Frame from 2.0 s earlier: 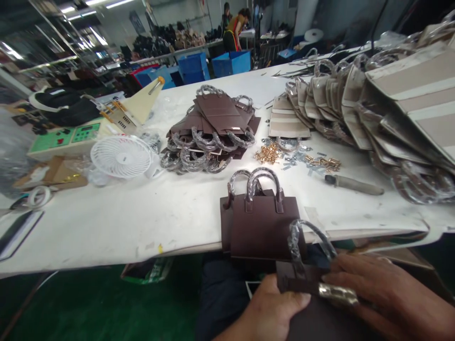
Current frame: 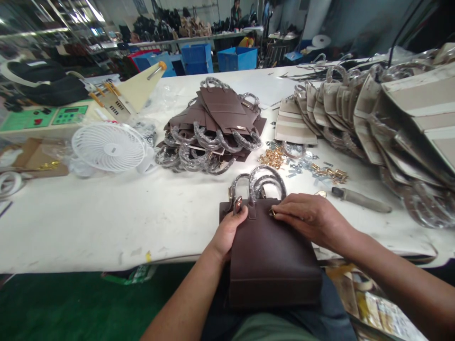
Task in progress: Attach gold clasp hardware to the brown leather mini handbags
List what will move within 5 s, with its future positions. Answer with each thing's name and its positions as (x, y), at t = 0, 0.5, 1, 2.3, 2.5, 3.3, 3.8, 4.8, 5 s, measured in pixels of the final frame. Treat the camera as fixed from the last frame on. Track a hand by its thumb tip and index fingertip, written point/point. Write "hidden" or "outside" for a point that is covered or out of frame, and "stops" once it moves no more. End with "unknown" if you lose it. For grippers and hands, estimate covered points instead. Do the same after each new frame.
brown leather handbag panel with beige backing: (272, 250) (272, 245) (277, 237) (273, 239) (274, 241) (275, 242) stops
gold metal clasp: (273, 213) (278, 204) (283, 202) (272, 205) (272, 209) (272, 209) (274, 212) stops
left hand: (247, 208)/(258, 209) (245, 208)/(257, 208) (246, 210)/(257, 209) (249, 207)/(258, 210) (250, 207)/(258, 208) (250, 206)/(259, 209) (251, 208)/(259, 210) (255, 210)/(261, 214) (256, 211)/(261, 214)
right hand: (277, 213)/(271, 214) (282, 205)/(278, 206) (287, 206)/(282, 203) (279, 208)/(270, 209) (281, 211)/(271, 214) (281, 210)/(273, 215) (281, 215)/(273, 216) stops

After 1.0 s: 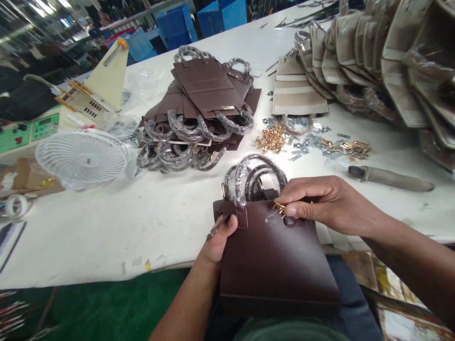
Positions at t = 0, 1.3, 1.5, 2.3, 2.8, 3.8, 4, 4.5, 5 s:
gold metal clasp: (279, 208) (266, 211) (267, 216) (268, 214) (270, 219) (270, 218) (273, 218) (276, 218) (275, 215)
left hand: (236, 219)/(251, 211) (240, 213)/(253, 212) (240, 214)/(253, 210) (241, 211)/(255, 211) (243, 213)/(254, 212) (245, 219)/(257, 218) (248, 220)/(256, 218) (249, 217)/(255, 223) (250, 215)/(253, 222)
right hand: (284, 215)/(278, 209) (275, 216)/(264, 217) (278, 219)/(266, 222) (278, 215)/(270, 220) (279, 222)/(270, 223) (275, 222)/(267, 220) (277, 219)/(269, 219) (279, 221)/(268, 217) (276, 217)/(269, 215)

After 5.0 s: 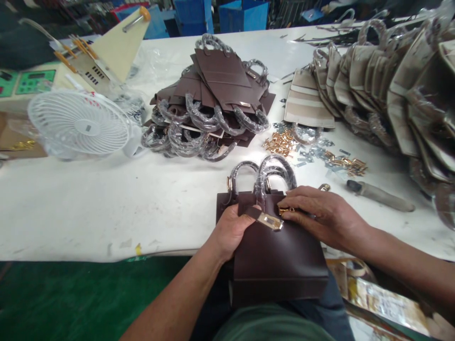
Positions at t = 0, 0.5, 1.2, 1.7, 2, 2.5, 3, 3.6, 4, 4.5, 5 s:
brown leather handbag panel with beige backing: (279, 247) (280, 252) (278, 257) (281, 260) (284, 268) (279, 259) (299, 324) hidden hidden outside outside
gold metal clasp: (285, 210) (281, 211) hidden hidden hidden hidden (319, 264) hidden hidden outside outside
left hand: (261, 208)/(260, 216) (262, 206)/(266, 215) (262, 209)/(265, 214) (262, 211)/(263, 213) (265, 219)/(265, 213) (264, 214)/(266, 212) (285, 275)/(289, 256) unknown
right hand: (286, 213)/(279, 210) (286, 214)/(278, 212) (283, 216)/(278, 215) (280, 211)/(275, 213) (285, 219)/(281, 219) (280, 214)/(280, 219) (319, 262)/(316, 226) outside/(406, 325) unknown

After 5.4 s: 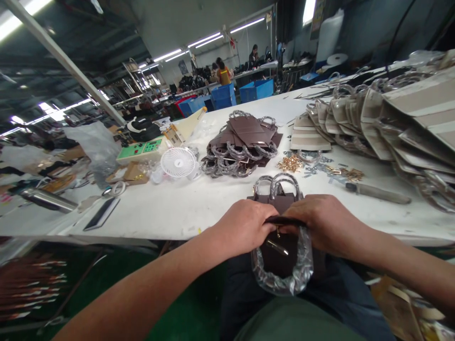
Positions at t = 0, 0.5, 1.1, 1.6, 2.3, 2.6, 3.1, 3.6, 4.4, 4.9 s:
brown leather handbag panel with beige backing: (286, 248) (289, 252) (288, 252) (290, 253) (291, 254) (293, 255) (294, 257) (292, 255) (293, 254) (302, 248)
gold metal clasp: (278, 233) (281, 235) (282, 240) (283, 244) (286, 250) (287, 253) hidden hidden hidden (308, 228)
left hand: (274, 225)/(277, 228) (277, 230)/(276, 231) (278, 234)/(277, 235) (277, 244)/(276, 248) (275, 247)/(277, 251) (277, 245)/(277, 252) (281, 249)/(280, 253) (279, 245)/(270, 250) (280, 243)/(272, 250) (266, 233)/(279, 208)
right hand: (284, 225)/(289, 229) (285, 230)/(295, 235) (291, 232)/(297, 241) (298, 241)/(303, 252) (298, 242)/(302, 254) (300, 239)/(309, 251) (297, 242)/(309, 257) (302, 237)/(301, 248) (295, 241)/(287, 243) (313, 228)/(306, 228)

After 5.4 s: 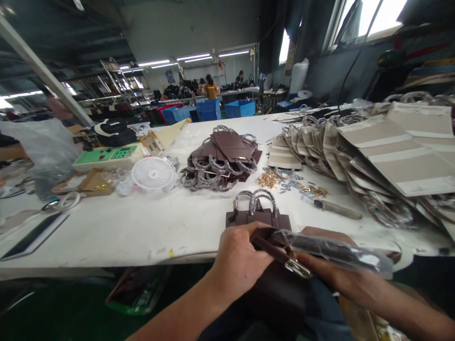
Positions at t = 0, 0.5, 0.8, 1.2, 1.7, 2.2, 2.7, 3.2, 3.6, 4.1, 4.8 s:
brown leather handbag panel with beige backing: (281, 279) (291, 285) (286, 288) (288, 287) (295, 288) (301, 288) (305, 296) (302, 296) (301, 295) (301, 297) (296, 270)
left hand: (281, 250)/(279, 238) (295, 253)/(289, 253) (286, 256)/(283, 255) (293, 258)/(293, 258) (295, 284)/(298, 280) (294, 282)/(311, 276) (309, 300)/(315, 291) (300, 301)/(312, 298) (297, 302)/(310, 303) (303, 305)/(312, 300) (276, 259)/(286, 236)
right hand: (294, 253)/(301, 263) (347, 272)/(320, 227) (348, 284)/(299, 242) (309, 266)/(306, 262) (311, 285)/(307, 284) (319, 282)/(310, 277) (324, 298)/(326, 302) (323, 300)/(316, 299) (321, 301)/(313, 300) (318, 300)/(318, 298) (315, 262)/(318, 273)

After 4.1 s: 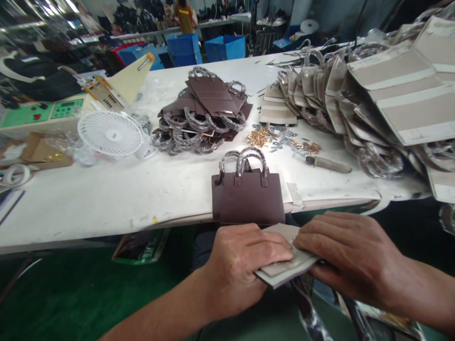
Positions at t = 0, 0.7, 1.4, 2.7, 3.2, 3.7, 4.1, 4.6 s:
brown leather handbag panel with beige backing: (286, 259) (283, 235) hidden outside outside outside outside outside
left hand: (288, 266)/(299, 263) (261, 224)/(275, 199) unknown
right hand: (303, 259)/(304, 257) (306, 224)/(308, 234) unknown

